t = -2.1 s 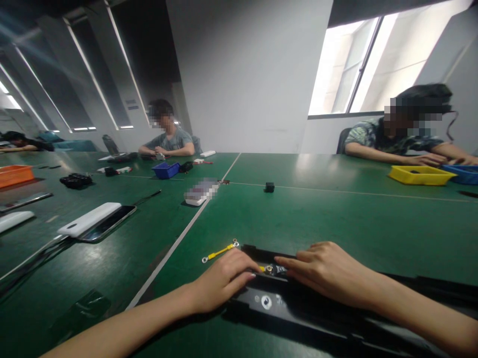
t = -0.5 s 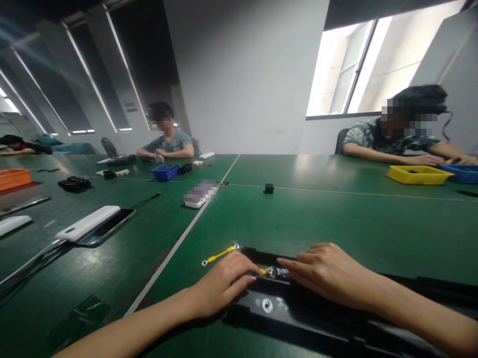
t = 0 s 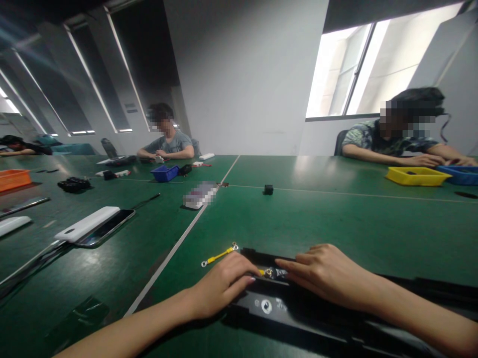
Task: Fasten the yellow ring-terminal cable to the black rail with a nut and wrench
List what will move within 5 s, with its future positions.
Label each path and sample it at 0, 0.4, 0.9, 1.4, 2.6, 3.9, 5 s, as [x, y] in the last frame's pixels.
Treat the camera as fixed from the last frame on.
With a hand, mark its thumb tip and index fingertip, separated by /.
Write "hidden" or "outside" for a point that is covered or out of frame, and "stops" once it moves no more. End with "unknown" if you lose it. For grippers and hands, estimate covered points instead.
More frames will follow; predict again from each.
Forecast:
right hand: [288, 273]/[277, 263] [288, 273]/[277, 263] [289, 273]/[278, 263] [289, 274]/[277, 264] [289, 273]/[272, 250] [288, 272]/[277, 257] [288, 274]/[276, 257]

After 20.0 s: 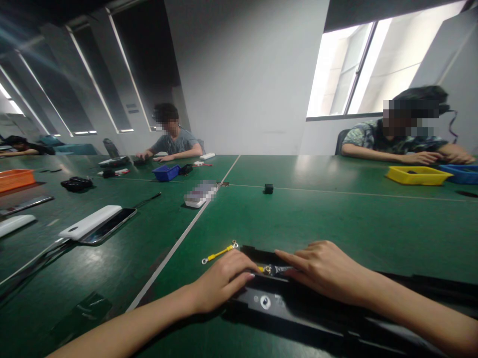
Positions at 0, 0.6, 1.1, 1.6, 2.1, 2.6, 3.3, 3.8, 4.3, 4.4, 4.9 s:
right hand: [288, 271]/[276, 255] [288, 270]/[277, 260] [287, 270]/[276, 260] [287, 271]/[276, 262] [287, 270]/[276, 257] [288, 272]/[276, 257] [287, 270]/[284, 268] [287, 271]/[280, 265] [287, 266]/[288, 267] [284, 264]/[289, 268] [282, 262]/[283, 265]

